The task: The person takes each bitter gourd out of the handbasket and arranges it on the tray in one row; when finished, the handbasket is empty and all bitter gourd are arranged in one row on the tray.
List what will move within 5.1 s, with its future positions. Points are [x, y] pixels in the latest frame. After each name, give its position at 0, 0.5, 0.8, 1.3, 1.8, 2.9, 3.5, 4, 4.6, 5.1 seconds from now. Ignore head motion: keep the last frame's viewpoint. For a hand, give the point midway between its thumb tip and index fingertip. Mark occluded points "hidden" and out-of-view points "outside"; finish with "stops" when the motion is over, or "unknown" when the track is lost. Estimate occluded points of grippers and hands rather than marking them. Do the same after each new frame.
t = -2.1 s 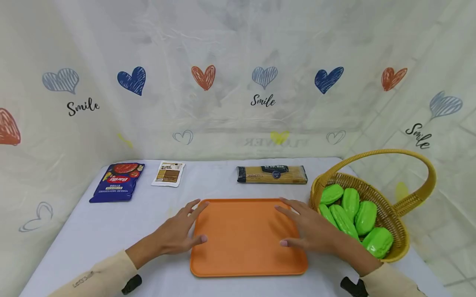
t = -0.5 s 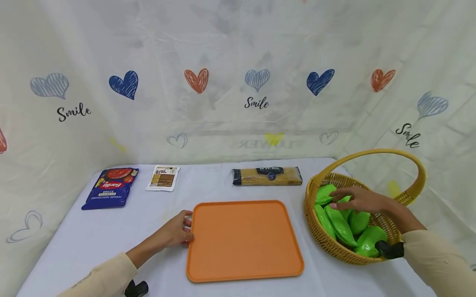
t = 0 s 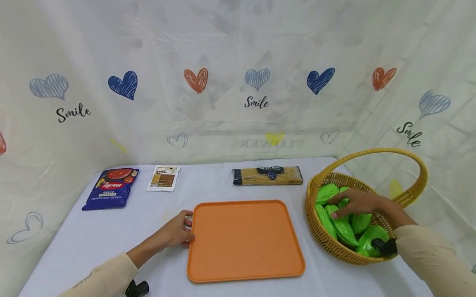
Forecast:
green bitter gourd: [341, 225] [342, 225] [342, 226] [343, 225] [344, 225] [342, 216] [346, 225] [340, 237] [302, 230] [275, 232]
right hand: [337, 210] [336, 213] [337, 214] [335, 215] [336, 214] [343, 198] [346, 204] [335, 215] [302, 210] [276, 213]

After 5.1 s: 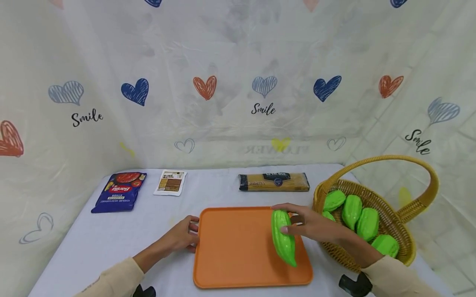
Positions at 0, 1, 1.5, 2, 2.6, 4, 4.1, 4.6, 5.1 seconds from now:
green bitter gourd: [283, 237] [258, 233] [248, 232] [237, 231] [228, 227] [212, 224] stops
right hand: [283, 218] [258, 218] [249, 216] [238, 216] [229, 213] [217, 210] [217, 210] [221, 206] [230, 206]

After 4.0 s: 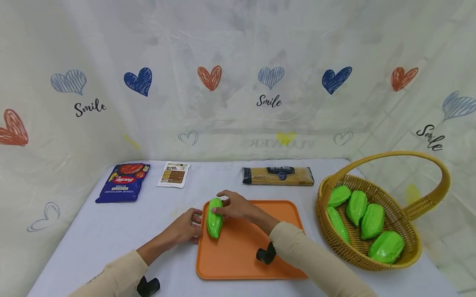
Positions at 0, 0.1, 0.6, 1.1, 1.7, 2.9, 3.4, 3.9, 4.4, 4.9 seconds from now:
right hand: [220, 204] [221, 204] [225, 200] [233, 200] [253, 203] [338, 220] [350, 206] [342, 206] [339, 211] [340, 217]

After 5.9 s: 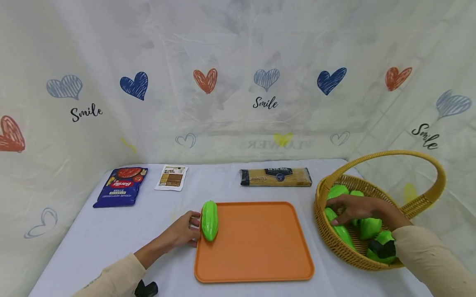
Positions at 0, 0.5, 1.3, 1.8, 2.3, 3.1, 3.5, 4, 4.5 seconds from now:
green bitter gourd: [340, 229] [339, 225] [343, 218] [351, 221] [358, 232] [345, 239] [331, 238] [316, 233] [301, 229]
right hand: [334, 216] [337, 212] [342, 201] [347, 202] [351, 209] [338, 217] [326, 218] [314, 214] [301, 212]

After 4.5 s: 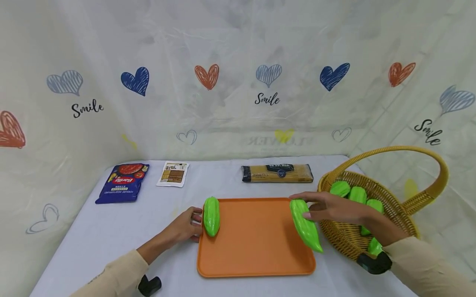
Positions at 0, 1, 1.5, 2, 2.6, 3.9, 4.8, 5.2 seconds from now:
green bitter gourd: [305, 224] [272, 224] [262, 222] [251, 220] [242, 220] [228, 216] stops
right hand: [303, 208] [272, 208] [262, 208] [253, 205] [243, 207] [231, 201] [246, 200] [259, 202]

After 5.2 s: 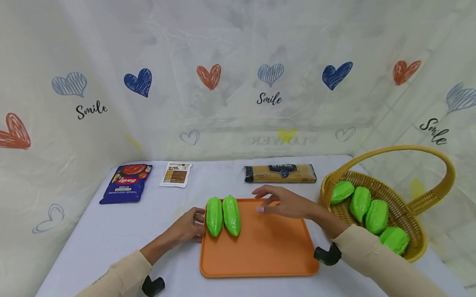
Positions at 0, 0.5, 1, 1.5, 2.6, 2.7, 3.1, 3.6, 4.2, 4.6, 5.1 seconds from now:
green bitter gourd: [341, 191] [341, 191] [341, 191] [341, 191] [340, 193] [340, 194] [338, 199] stops
right hand: [261, 203] [294, 207] [333, 214] [359, 198] [351, 177] [350, 177] [343, 183] [339, 188] [339, 188] [342, 188] [343, 187]

